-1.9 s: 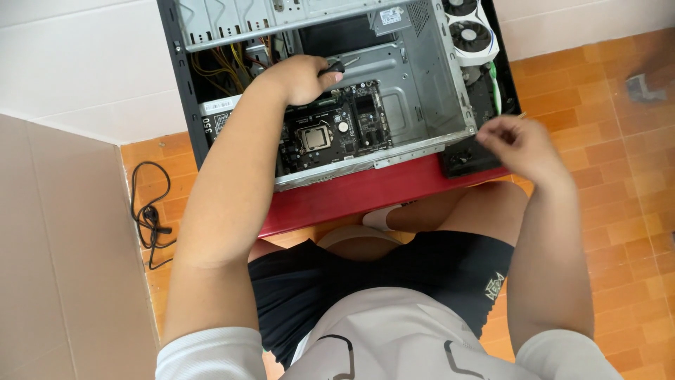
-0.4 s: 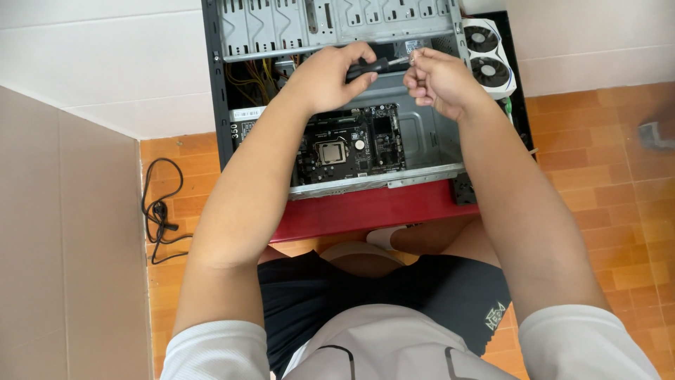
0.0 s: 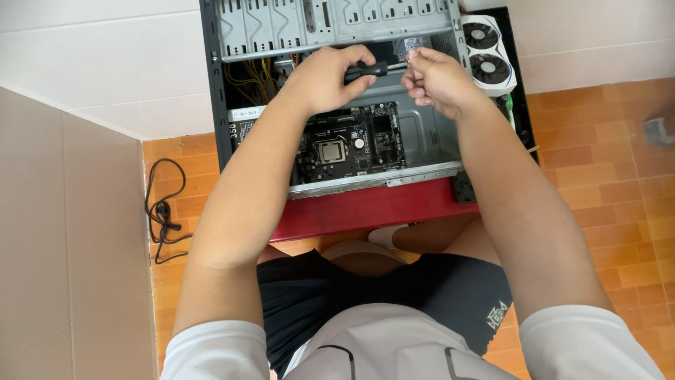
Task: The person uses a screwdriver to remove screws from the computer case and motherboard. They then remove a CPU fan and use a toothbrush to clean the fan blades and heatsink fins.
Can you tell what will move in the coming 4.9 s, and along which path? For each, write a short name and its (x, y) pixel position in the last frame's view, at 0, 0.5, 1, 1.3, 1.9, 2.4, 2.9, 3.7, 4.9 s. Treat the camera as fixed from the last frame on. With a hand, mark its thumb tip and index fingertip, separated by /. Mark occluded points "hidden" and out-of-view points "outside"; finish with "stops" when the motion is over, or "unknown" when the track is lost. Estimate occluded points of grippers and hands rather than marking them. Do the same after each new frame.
black-handled screwdriver: (373, 70) (371, 71) (367, 87) (366, 100) (372, 120) (380, 137) (379, 148) (381, 157) (380, 148)
small metal screw: (409, 63) (407, 68) (396, 89) (392, 106) hidden hidden hidden hidden hidden
left hand: (373, 79)/(372, 65) (370, 81)/(372, 68) (364, 102)/(356, 81) (359, 109)/(357, 94) (366, 126)/(374, 109) (379, 154)/(387, 136) (380, 168)/(388, 147) (379, 174)/(392, 158) (385, 171)/(386, 157)
right hand: (407, 54)/(404, 64) (405, 58)/(407, 73) (394, 82)/(398, 100) (390, 98)/(392, 113) (391, 141)/(381, 146) (396, 161)/(397, 172) (394, 167)/(397, 169) (394, 164)/(401, 171) (390, 161)/(368, 130)

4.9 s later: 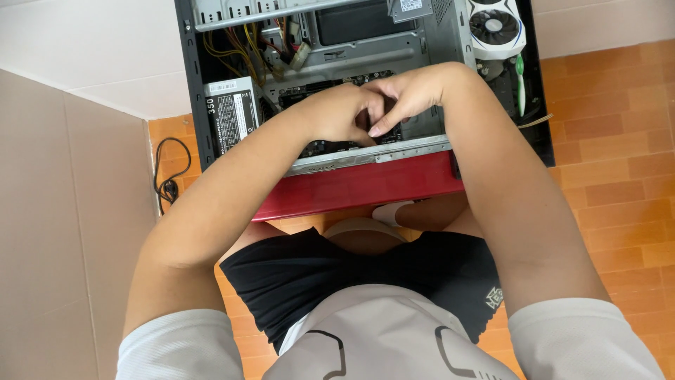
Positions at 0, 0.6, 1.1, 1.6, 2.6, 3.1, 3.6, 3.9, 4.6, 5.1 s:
right hand: (373, 135)/(354, 101) (368, 135)/(356, 105) (365, 134)/(362, 113) (365, 137)/(365, 116) (363, 136)/(364, 105) (364, 136)/(363, 109) (367, 137)/(364, 110) (367, 136)/(364, 108) (368, 138)/(363, 111) (364, 138)/(362, 113)

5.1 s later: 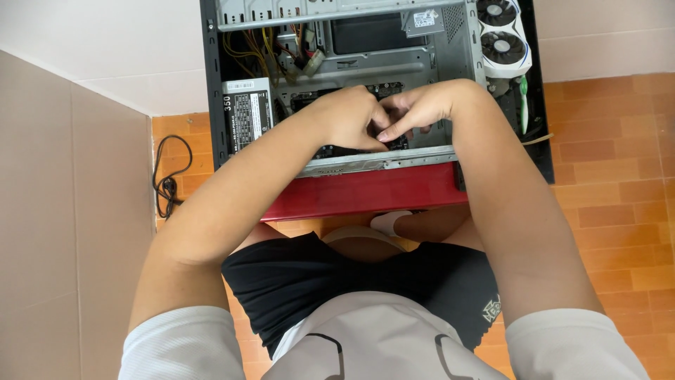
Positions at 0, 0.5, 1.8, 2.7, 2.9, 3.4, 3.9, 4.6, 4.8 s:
right hand: (376, 143)/(373, 120) (374, 142)/(374, 128) (377, 145)/(391, 142) (375, 137)/(385, 141) (376, 139)/(387, 146) (378, 140)/(397, 146) (383, 142)/(396, 148) (384, 146)/(406, 153) (384, 146)/(406, 151)

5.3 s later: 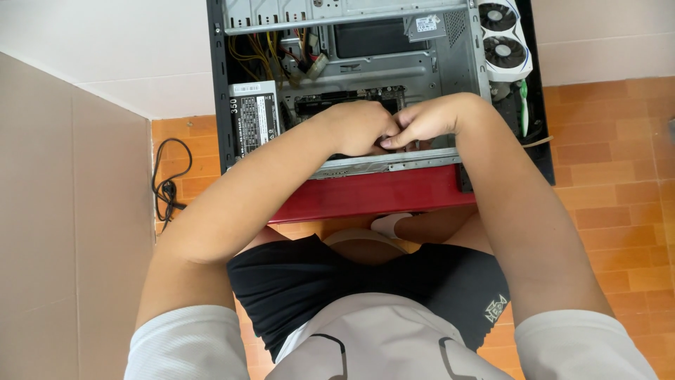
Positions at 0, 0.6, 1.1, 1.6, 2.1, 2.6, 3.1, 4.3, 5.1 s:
left hand: (388, 156)/(378, 147) (393, 148)/(376, 139) (390, 150)/(373, 143) (385, 151)/(374, 139) (392, 149)/(374, 145) (394, 150)/(378, 148) (390, 150)/(379, 151) (400, 142)/(388, 137) (385, 154)/(390, 125)
right hand: (382, 145)/(396, 150) (379, 134)/(383, 136) (380, 137)/(383, 137) (378, 140)/(383, 138) (380, 135)/(386, 144) (383, 138)/(391, 149) (381, 144)/(398, 150) (380, 126)/(387, 123) (429, 23)/(410, 67)

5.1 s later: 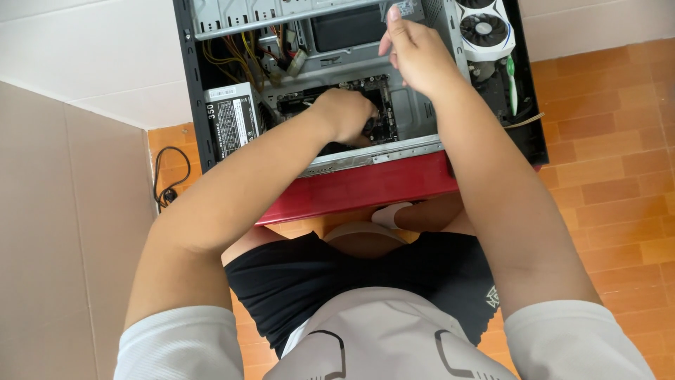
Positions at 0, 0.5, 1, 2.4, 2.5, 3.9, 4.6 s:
black-handled screwdriver: hidden (343, 92) (345, 94) (354, 65) stops
left hand: (370, 146)/(373, 116) (373, 144)/(372, 126) (370, 130)/(371, 134) (361, 80)/(358, 66) stops
right hand: (394, 8)/(382, 56) (389, 7)/(384, 55) (392, 6)/(385, 52) (491, 141)/(486, 140) (486, 147)/(482, 146) (470, 159)/(471, 152) (493, 131)/(491, 131)

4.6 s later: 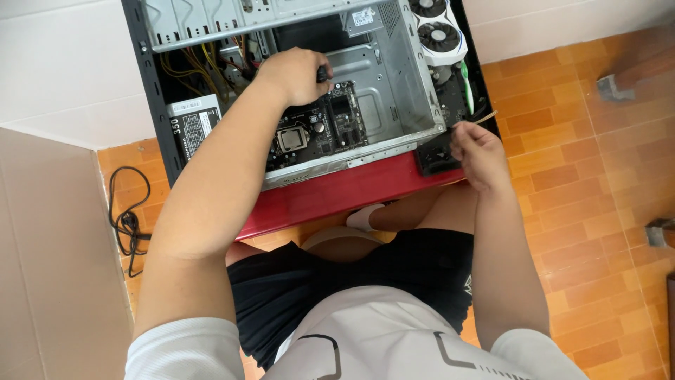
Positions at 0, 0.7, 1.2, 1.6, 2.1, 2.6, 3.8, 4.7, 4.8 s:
black-handled screwdriver: (323, 73) (324, 65) (314, 33) outside outside outside outside (238, 105) (239, 107)
small metal screw: (455, 126) (480, 109) (367, 15) outside (306, 0) (306, 4) (292, 34) hidden hidden
left hand: (330, 85)/(327, 78) (329, 82)/(328, 69) (318, 48)/(323, 35) outside outside outside outside (251, 113)/(236, 90) (253, 117)/(237, 94)
right hand: (457, 129)/(454, 129) (480, 106)/(476, 111) (365, 15)/(363, 21) outside outside/(307, 7) outside/(307, 13) (287, 15)/(293, 35) (263, 142)/(281, 130) (261, 145)/(279, 131)

